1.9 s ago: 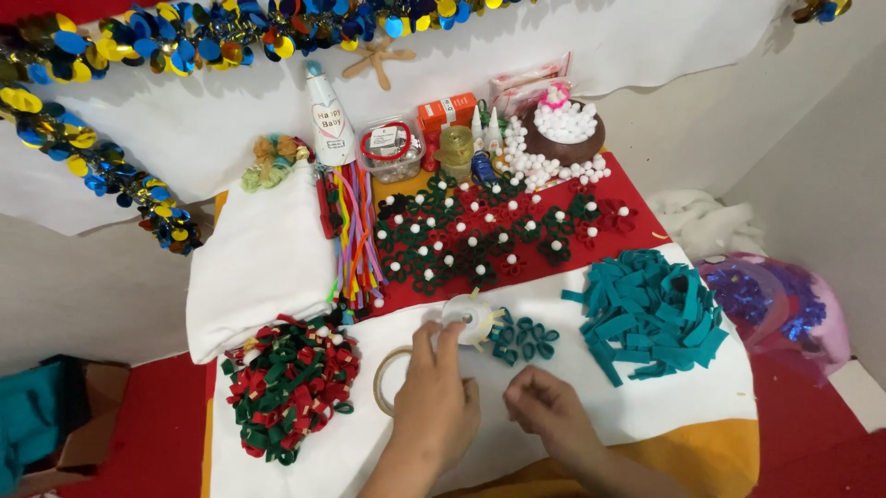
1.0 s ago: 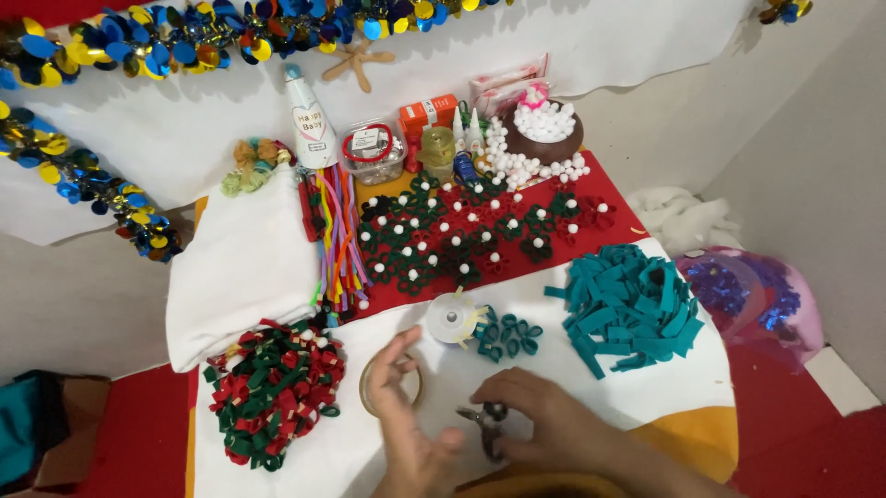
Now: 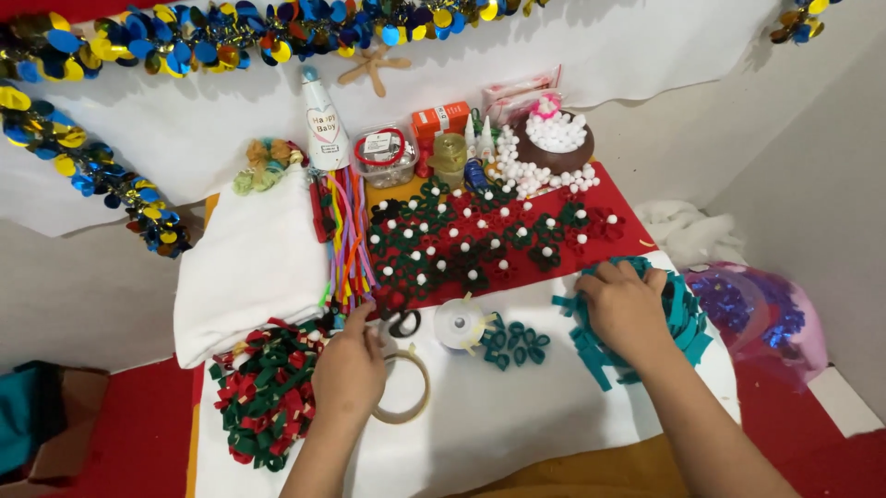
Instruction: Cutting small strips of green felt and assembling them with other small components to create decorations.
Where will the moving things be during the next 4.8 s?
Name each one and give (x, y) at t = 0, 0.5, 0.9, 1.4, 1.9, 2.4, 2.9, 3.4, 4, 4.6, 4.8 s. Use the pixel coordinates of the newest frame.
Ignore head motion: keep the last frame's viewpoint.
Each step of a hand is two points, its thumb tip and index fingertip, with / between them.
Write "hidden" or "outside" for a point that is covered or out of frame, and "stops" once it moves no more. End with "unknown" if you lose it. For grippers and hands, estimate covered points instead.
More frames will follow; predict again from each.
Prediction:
small teal felt strip: hidden (548, 305) (497, 383) (498, 387) (487, 384) (490, 380) (487, 384) (483, 382) (460, 376) stops
left hand: (370, 336)/(368, 306) (412, 337)/(394, 323) (462, 396)/(494, 360) (492, 409)/(495, 399) (483, 390)/(482, 383) (485, 387)/(484, 383) (487, 391)/(487, 376) (480, 395)/(481, 382) (460, 384)/(458, 372) (450, 383)/(450, 370) (452, 383)/(449, 371)
right hand: (592, 296)/(583, 288) (560, 316)/(553, 303) (517, 385)/(510, 379) (506, 387)/(493, 374) (502, 395)/(492, 382) (500, 397)/(490, 379) (499, 399)/(490, 386) (496, 391)/(488, 380) (476, 287)/(477, 280) (502, 330)/(514, 336) (490, 350)/(484, 334)

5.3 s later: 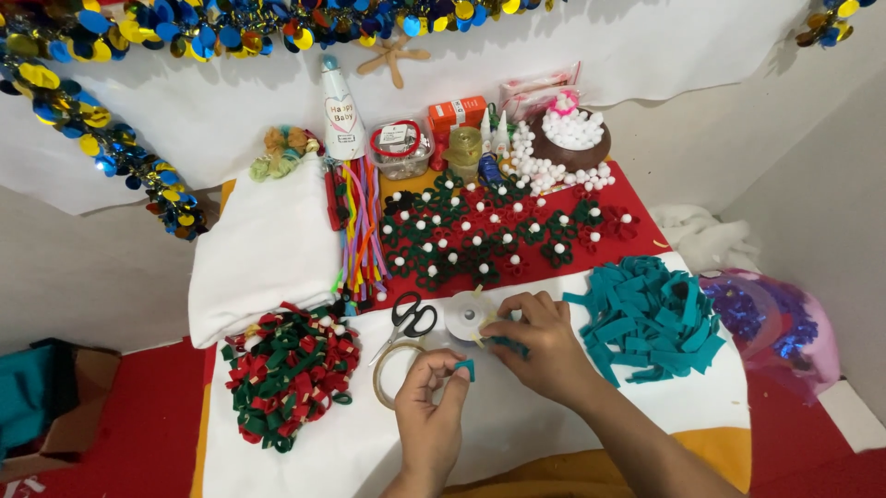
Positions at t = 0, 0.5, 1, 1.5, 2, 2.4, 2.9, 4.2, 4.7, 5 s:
small teal felt strip: (465, 369) (466, 370) (492, 389) (496, 394) (489, 389) (493, 391) (503, 404) (499, 406) (495, 394) (495, 393)
small piece of double-sided tape: (480, 338) (478, 334) (485, 382) (490, 384) (495, 381) (496, 383) hidden hidden (504, 394) (505, 393)
left hand: (464, 377)/(463, 365) (463, 378)/(464, 367) (486, 400)/(486, 388) (490, 402)/(488, 394) (494, 401)/(489, 388) (493, 401)/(491, 391) (499, 409)/(498, 402) (490, 403)/(494, 394) (484, 391)/(490, 388) (489, 392)/(492, 390)
right hand: (497, 351)/(485, 337) (487, 341)/(484, 338) (494, 378)/(489, 375) (500, 382)/(495, 379) (509, 385)/(501, 376) (507, 382)/(500, 380) (508, 388)/(501, 385) (513, 405)/(504, 397) (521, 387)/(506, 383) (521, 385)/(505, 381)

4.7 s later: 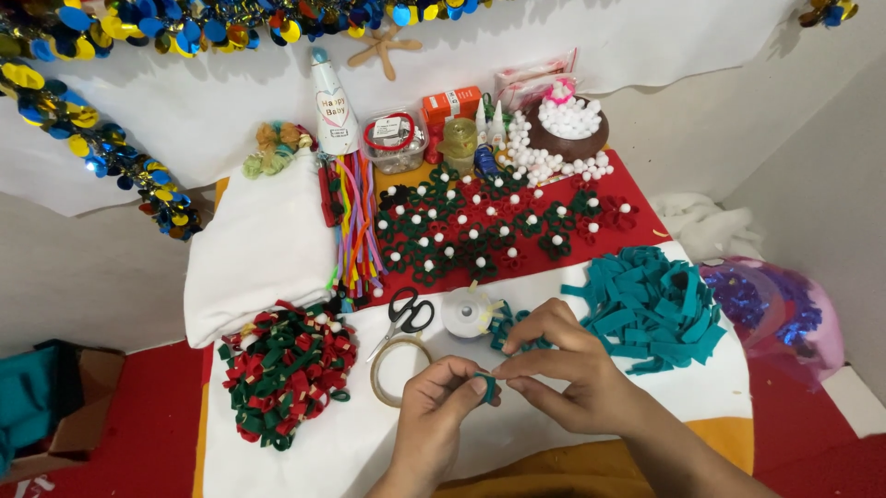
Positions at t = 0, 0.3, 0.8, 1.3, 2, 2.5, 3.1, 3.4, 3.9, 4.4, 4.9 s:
left hand: (479, 385)/(484, 383) (483, 386)/(486, 385) (486, 387)/(492, 390) (492, 390)/(493, 387) (502, 403)/(498, 396) (509, 402)/(498, 397) (498, 400)/(489, 391) stops
right hand: (513, 381)/(498, 378) (513, 380)/(497, 376) (505, 383)/(499, 377) (509, 381)/(503, 374) (515, 400)/(504, 392) (513, 400)/(505, 394) (515, 398)/(511, 380) (509, 400)/(507, 393) (511, 396)/(506, 387) stops

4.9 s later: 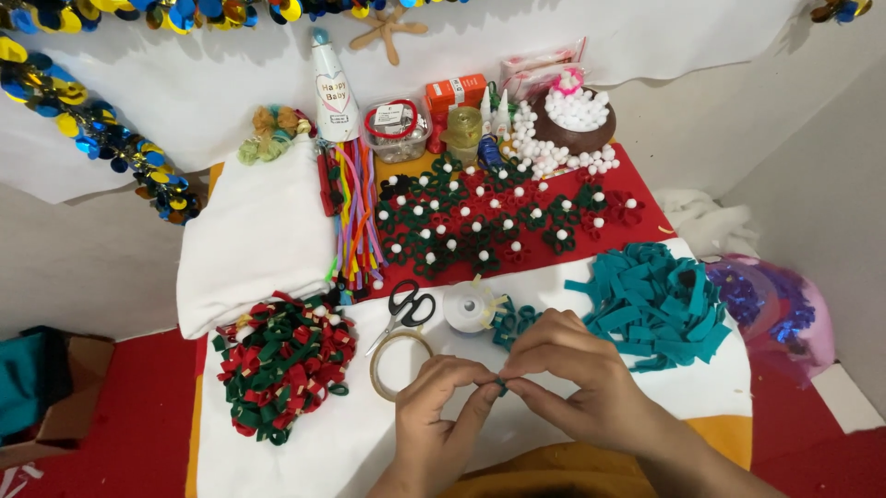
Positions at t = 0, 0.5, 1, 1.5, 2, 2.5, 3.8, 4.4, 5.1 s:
small teal felt strip: (500, 386) (504, 389) (498, 386) (492, 375) (490, 367) (485, 362) (502, 370) (499, 375) (499, 390)
small piece of double-sided tape: (501, 381) (503, 379) (506, 378) (501, 371) (497, 366) (493, 361) (514, 370) (511, 373) (510, 383)
left hand: (498, 391)/(493, 383) (504, 396)/(500, 392) (492, 388)/(491, 378) (485, 377)/(475, 359) (503, 387)/(485, 354) (470, 367)/(489, 361) (501, 385)/(494, 369) (505, 390)/(496, 372) (500, 397)/(503, 388)
right hand: (510, 391)/(508, 382) (518, 397)/(517, 388) (528, 361)/(525, 360) (510, 371)/(512, 372) (512, 363)/(511, 373) (517, 370)/(510, 355) (515, 377)/(504, 361) (513, 382)/(516, 373) (517, 400)/(520, 394)

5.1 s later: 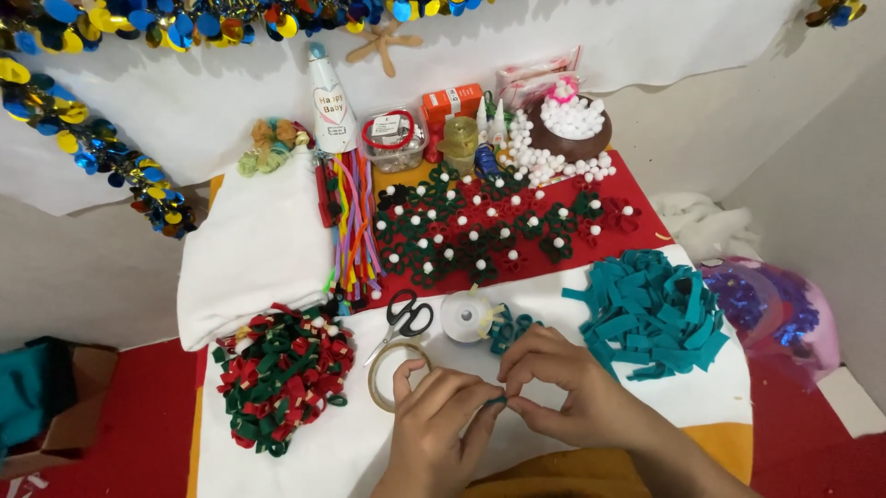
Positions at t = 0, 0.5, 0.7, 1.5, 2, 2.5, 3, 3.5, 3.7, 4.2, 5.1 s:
small teal felt strip: (497, 398) (498, 400) (502, 402) (509, 398) (501, 398) (507, 388) (495, 382) (513, 386) stops
small piece of double-sided tape: (508, 392) (507, 399) hidden hidden hidden (524, 383) (508, 373) hidden hidden hidden hidden
left hand: (498, 406)/(501, 397) (496, 406)/(501, 398) (504, 406)/(503, 400) (509, 411)/(513, 397) (507, 410)/(512, 396) (514, 399)/(516, 387) (502, 393)/(500, 371) (510, 394)/(512, 386) (513, 400)/(515, 392) (515, 398)/(519, 396) (512, 401)/(517, 402)
right hand: (515, 409)/(518, 403) (520, 407)/(513, 395) (522, 409)/(521, 404) (581, 376)/(577, 385) (531, 406)/(526, 401) (534, 383)/(526, 378) (544, 382)/(545, 351) (529, 406)/(526, 387) (528, 395)/(528, 388) (528, 390)/(527, 384) (533, 401)/(535, 389)

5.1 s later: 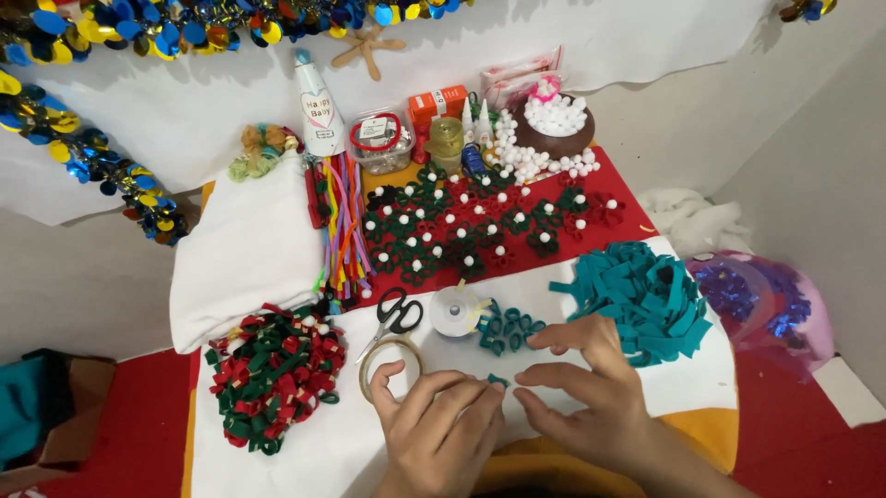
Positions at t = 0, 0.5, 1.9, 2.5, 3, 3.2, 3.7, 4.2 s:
small teal felt strip: (497, 380) (498, 385) (441, 367) (456, 345) (469, 357) (480, 364) (430, 343) (450, 344)
small piece of double-sided tape: hidden hidden (555, 340) (526, 368) (501, 392) stops
left hand: (498, 393)/(502, 393) (508, 399)/(509, 397) (446, 376)/(436, 361) (455, 359)/(452, 345) (467, 370)/(463, 355) (477, 379)/(473, 362) (432, 357)/(424, 345) (452, 360)/(450, 339)
right hand: (520, 393)/(520, 381) (516, 394)/(516, 388) (563, 335)/(557, 331) (530, 373)/(519, 363) (513, 354)/(521, 360) (505, 364)/(499, 338) (507, 329)/(513, 324) (501, 315)/(495, 309)

